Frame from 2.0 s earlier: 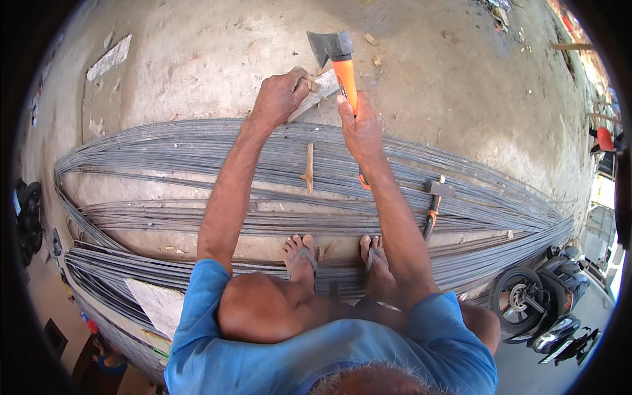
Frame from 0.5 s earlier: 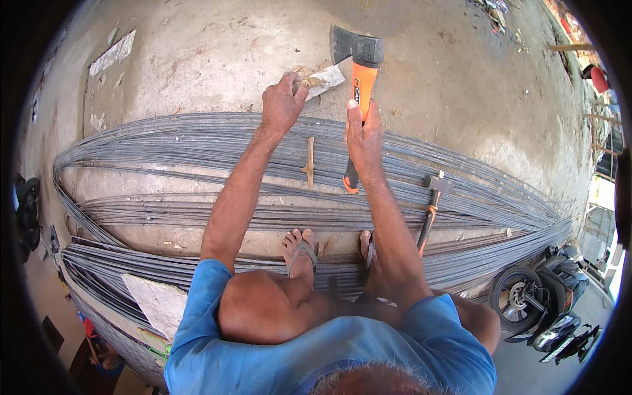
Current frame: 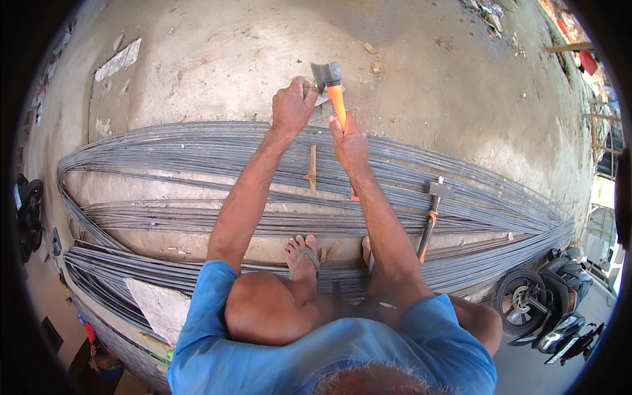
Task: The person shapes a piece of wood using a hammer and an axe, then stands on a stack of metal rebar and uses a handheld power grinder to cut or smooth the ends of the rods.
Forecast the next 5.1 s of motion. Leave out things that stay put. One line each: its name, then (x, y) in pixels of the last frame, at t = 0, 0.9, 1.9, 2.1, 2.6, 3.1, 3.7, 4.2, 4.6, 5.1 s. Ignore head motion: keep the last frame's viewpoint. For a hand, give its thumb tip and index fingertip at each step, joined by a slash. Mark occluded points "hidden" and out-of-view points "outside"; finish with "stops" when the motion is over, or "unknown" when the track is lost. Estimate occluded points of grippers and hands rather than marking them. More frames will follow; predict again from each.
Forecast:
axe with orange and black handle: (338, 107) (342, 136) stops
small sledgehammer: (433, 211) (433, 211) (442, 196) (437, 189) (246, 177) (244, 171) (272, 209) (288, 212) (288, 196) (260, 198)
tapered wooden wedge: (310, 87) (340, 130) hidden hidden (321, 166) (284, 141) (285, 219) (298, 234) (339, 162) (348, 149)
left hand: (312, 90)/(306, 87) (319, 148)/(322, 139) (350, 195)/(351, 188) (364, 200)/(364, 192) (270, 175)/(274, 157) (273, 169)/(258, 154) (297, 202)/(281, 190) (314, 214)/(300, 200) (297, 202)/(288, 186) (268, 203)/(267, 189)
right hand: (335, 116)/(343, 116) (339, 148)/(338, 149) (436, 210)/(441, 210) (433, 204)/(438, 199) (292, 176)/(295, 158) (285, 173)/(292, 128) (309, 230)/(315, 214) (330, 250)/(327, 237) (359, 171)/(367, 161) (351, 145)/(346, 146)

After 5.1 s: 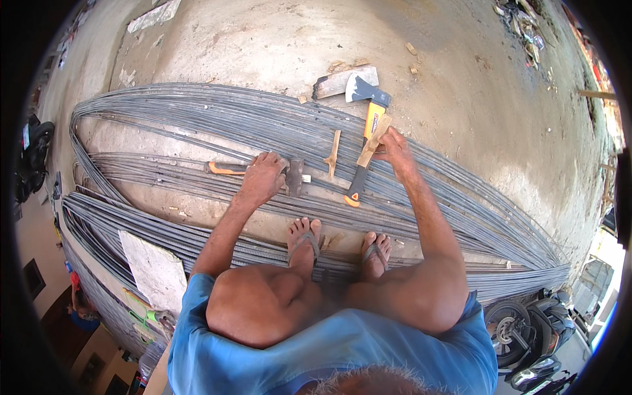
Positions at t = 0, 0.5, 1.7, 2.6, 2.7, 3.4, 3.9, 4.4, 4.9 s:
axe with orange and black handle: (371, 123) (371, 123) (478, 171) (417, 137) (414, 135) (421, 123) (440, 121) (448, 126) (423, 121)
tapered wooden wedge: (374, 141) (322, 95) (379, 97) (371, 98) (371, 98) (368, 95) (369, 93) (369, 96) (376, 95)
left hand: (283, 179)/(285, 164) (321, 120)/(316, 114) (361, 109)/(367, 85) (370, 95)/(358, 100) (370, 94)/(359, 97) (363, 91)/(352, 94) (367, 90)/(352, 94) (368, 91)/(352, 94) (375, 91)/(358, 97)
right hand: (379, 138)/(373, 138) (364, 150)/(385, 137) (444, 189)/(445, 187) (405, 165)/(409, 155) (403, 162)/(406, 153) (408, 152)/(413, 143) (418, 145)/(423, 137) (424, 144)/(426, 139) (405, 145)/(409, 141)

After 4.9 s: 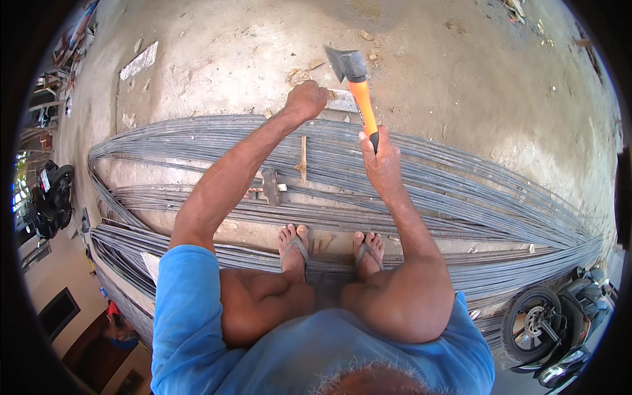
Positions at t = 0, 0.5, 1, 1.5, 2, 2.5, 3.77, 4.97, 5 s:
axe with orange and black handle: (365, 109) (358, 120) (362, 118) (356, 116) (373, 111) (359, 126) (350, 150) stops
small sledgehammer: (262, 189) (262, 189) (262, 189) (262, 189) (262, 189) (262, 189) (252, 188) (240, 119) (239, 120)
tapered wooden wedge: (330, 95) (331, 97) (330, 97) (323, 98) (325, 98) (329, 100) (333, 175) (226, 118) (225, 117)
left hand: (325, 91)/(314, 101) (326, 97)/(318, 105) (324, 88)/(313, 95) (317, 94)/(309, 103) (317, 98)/(310, 104) (322, 98)/(315, 103) (264, 194)/(263, 184) (259, 123)/(262, 106) (259, 123)/(262, 105)
right hand: (359, 138)/(366, 133) (360, 142)/(367, 138) (360, 132)/(366, 132) (354, 140)/(360, 139) (361, 135)/(365, 136) (356, 144)/(363, 143) (339, 184)/(343, 173) (227, 120)/(244, 101) (226, 118)/(243, 100)

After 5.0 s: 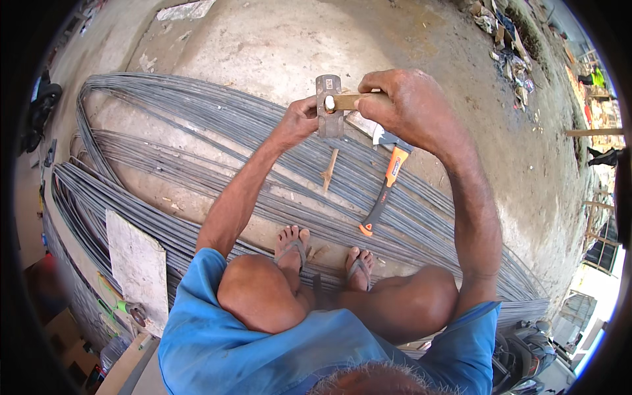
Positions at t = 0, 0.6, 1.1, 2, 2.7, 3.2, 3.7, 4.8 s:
axe with orange and black handle: (393, 172) (393, 172) (393, 172) (546, 129) (435, 134) (439, 121) hidden hidden
small sledgehammer: (328, 109) (345, 94) (351, 102) (351, 79) (339, 96) (349, 85) (371, 88) (378, 87)
tapered wooden wedge: (354, 102) (358, 74) (372, 59) (356, 56) (350, 76) (362, 64) (392, 67) (400, 66)
left hand: (335, 119)/(339, 106) (331, 94)/(324, 58) (366, 87)/(359, 71) (354, 76)/(343, 73) (347, 106)/(332, 75) (350, 99)/(346, 73) (363, 99)/(360, 76) (372, 96)/(366, 77)
right hand: (365, 103)/(371, 98) (357, 58)/(369, 54) (407, 114)/(422, 102) (523, 144)/(515, 127) (430, 160)/(432, 148) (447, 133)/(450, 123) unknown

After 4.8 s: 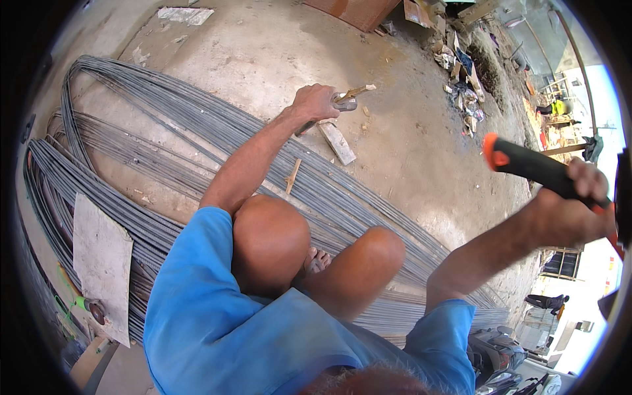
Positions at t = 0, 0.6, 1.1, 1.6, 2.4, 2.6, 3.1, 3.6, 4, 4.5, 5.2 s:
axe with orange and black handle: (602, 207) (397, 133) (478, 124) (421, 138) (455, 151) (424, 177) (351, 220) (359, 210) stops
small sledgehammer: (338, 106) (334, 103) (331, 106) (330, 107) (325, 102) (337, 118) (338, 140) (340, 138) (336, 133) (326, 132) (294, 144)
tapered wooden wedge: (357, 92) (348, 90) (348, 93) (344, 90) (340, 83) (350, 110) (350, 154) (359, 148) (389, 126) (334, 179) (315, 180)
left hand: (332, 113)/(329, 99) (329, 114)/(326, 98) (329, 113)/(325, 98) (328, 119)/(323, 101) (323, 121)/(319, 105) (330, 130)/(327, 112) (333, 155)/(331, 132) (333, 152)/(334, 127) (329, 143)/(329, 120) (318, 145)/(318, 122) (272, 113)/(287, 125)
right hand: (593, 172)/(576, 154) (387, 142)/(397, 132) (475, 134)/(476, 135) (404, 146)/(407, 142) (435, 158)/(436, 162) (411, 182)/(411, 187) (349, 230)/(356, 229) (344, 145)/(358, 137) (383, 119)/(389, 120) (330, 176)/(337, 173) (327, 186)/(336, 167)

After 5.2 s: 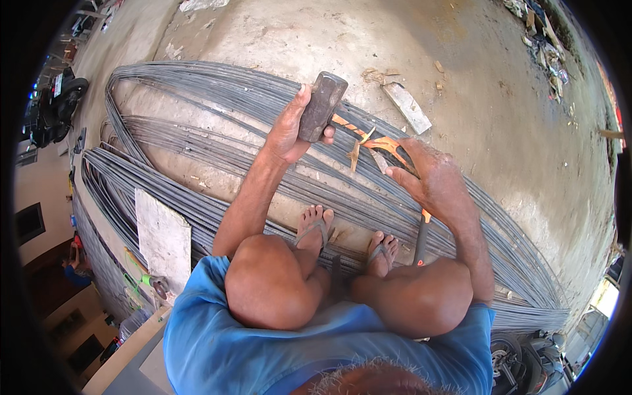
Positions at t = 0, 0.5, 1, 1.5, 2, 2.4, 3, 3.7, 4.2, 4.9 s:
small sledgehammer: (341, 120) (346, 130) (430, 120) (560, 146) (545, 155) (589, 164) (477, 122) (383, 168) (375, 184) (358, 131)
left hand: (302, 85)/(332, 95) (298, 98)/(329, 108) (441, 160)/(429, 103) (328, 96)/(335, 84) (309, 102)/(319, 94) (308, 98)/(318, 92) (312, 121)/(318, 112) (395, 190)/(396, 175) (392, 204)/(396, 188) (362, 136)/(377, 128)
right hand: (388, 175)/(401, 148) (397, 165)/(400, 137) (409, 140)/(426, 125) (537, 114)/(536, 131) (537, 133)/(530, 145) (572, 124)/(564, 136) (448, 120)/(449, 129) (361, 171)/(367, 167) (364, 174)/(368, 161) (348, 191)/(357, 184)

